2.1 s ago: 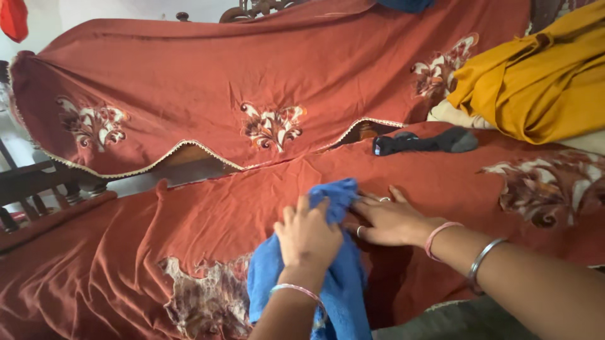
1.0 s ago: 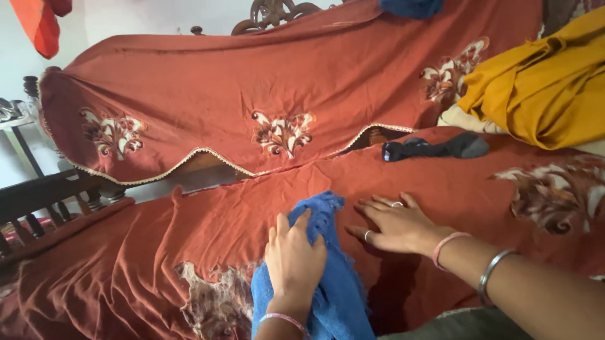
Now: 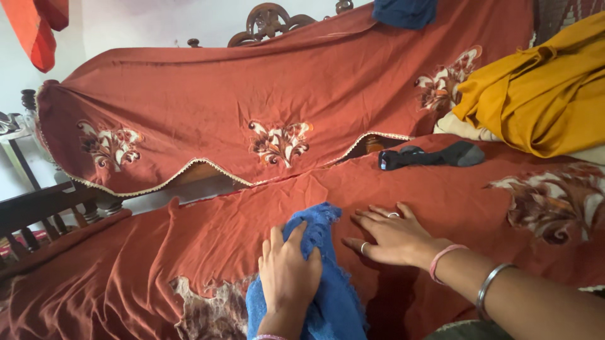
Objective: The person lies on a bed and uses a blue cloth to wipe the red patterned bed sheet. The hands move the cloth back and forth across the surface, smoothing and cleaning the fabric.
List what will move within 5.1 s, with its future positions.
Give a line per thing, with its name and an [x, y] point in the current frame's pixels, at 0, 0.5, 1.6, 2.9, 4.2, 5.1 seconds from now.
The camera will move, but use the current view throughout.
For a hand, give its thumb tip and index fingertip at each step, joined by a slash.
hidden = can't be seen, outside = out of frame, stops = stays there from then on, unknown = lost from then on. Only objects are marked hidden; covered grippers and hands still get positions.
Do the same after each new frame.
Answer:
blue frayed towel: [329, 283] [328, 278] [326, 284] [320, 296] [326, 288] [335, 293]
left hand: [316, 252]/[302, 220] [307, 239]/[295, 208] [309, 253]/[298, 221] [305, 258]/[293, 225] [306, 250]/[294, 220] [312, 251]/[301, 223]
right hand: [349, 246]/[357, 218] [349, 245]/[353, 216] [347, 245]/[353, 216] [343, 248]/[346, 220] [351, 238]/[349, 206] [352, 240]/[353, 212]

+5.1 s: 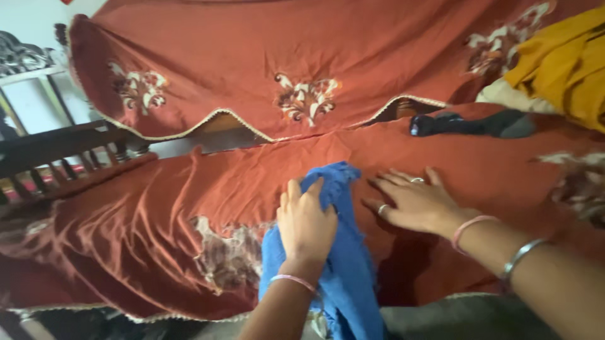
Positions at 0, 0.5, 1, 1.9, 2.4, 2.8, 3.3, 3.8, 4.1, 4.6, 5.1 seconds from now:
blue frayed towel: [342, 255] [341, 211] [341, 173] [342, 69] [341, 102] [335, 119] [333, 136] [337, 137] [344, 141] [343, 163] [341, 219]
right hand: [367, 207]/[372, 179] [371, 206]/[375, 175] [370, 168]/[367, 117] outside outside outside [354, 42]/outside [359, 66]/outside [364, 72]/outside [360, 104]/[368, 47] [355, 185]/[352, 152]

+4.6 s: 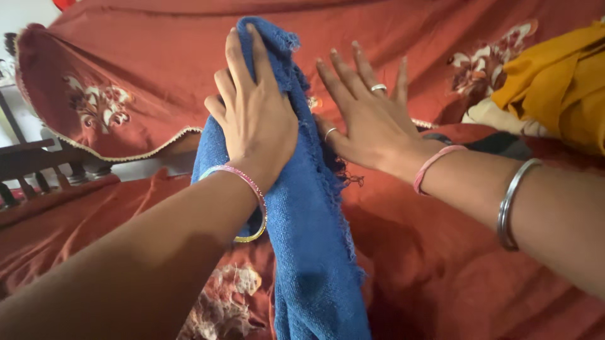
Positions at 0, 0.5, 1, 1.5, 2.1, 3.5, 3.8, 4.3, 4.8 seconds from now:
blue frayed towel: [302, 194] [311, 253] [283, 227] [289, 232] [264, 259] [247, 198] [242, 200] [202, 257] [145, 300]
left hand: [279, 105]/[247, 33] [321, 200]/[317, 175] [274, 181]/[282, 164] [307, 185]/[279, 176] [268, 229]/[258, 208] [299, 178]/[300, 173] [282, 180]/[278, 173] [191, 210]/[187, 198] [139, 232]/[144, 209]
right hand: [320, 126]/[324, 61] [328, 213]/[324, 174] [310, 199]/[327, 175] [322, 195]/[328, 176] [337, 207]/[339, 187] [335, 185]/[343, 165] [338, 183]/[345, 167] [342, 187]/[347, 170] [351, 202]/[351, 183]

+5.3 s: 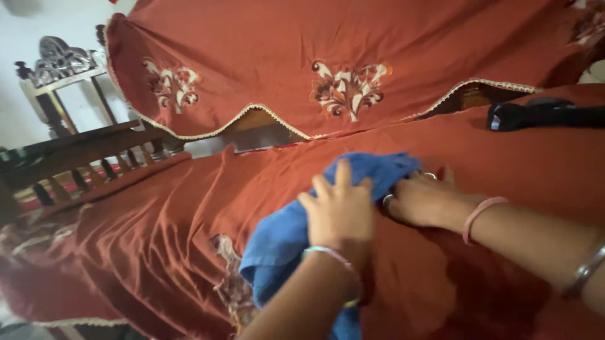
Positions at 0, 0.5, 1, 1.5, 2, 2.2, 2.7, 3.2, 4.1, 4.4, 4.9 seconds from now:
blue frayed towel: [293, 231] [225, 252] [233, 254] [292, 255] [204, 318] [212, 285] [356, 322] outside [223, 293] [206, 316] [349, 301]
left hand: [359, 200]/[362, 187] [229, 195]/[233, 190] [235, 193]/[236, 184] [360, 218]/[369, 196] [204, 246]/[201, 220] [273, 232]/[277, 191] [350, 265]/[378, 222] [179, 260]/[165, 225] [205, 313]/[222, 262] [193, 254]/[166, 212] [362, 255]/[368, 209]
right hand: [379, 200]/[380, 182] [366, 187]/[373, 166] [363, 189]/[366, 166] [384, 208]/[379, 193] [389, 226]/[386, 191] [392, 225]/[389, 192] [406, 236]/[402, 203] [397, 234]/[398, 195] [399, 242]/[399, 205] [396, 234]/[404, 207] [401, 242]/[414, 216]

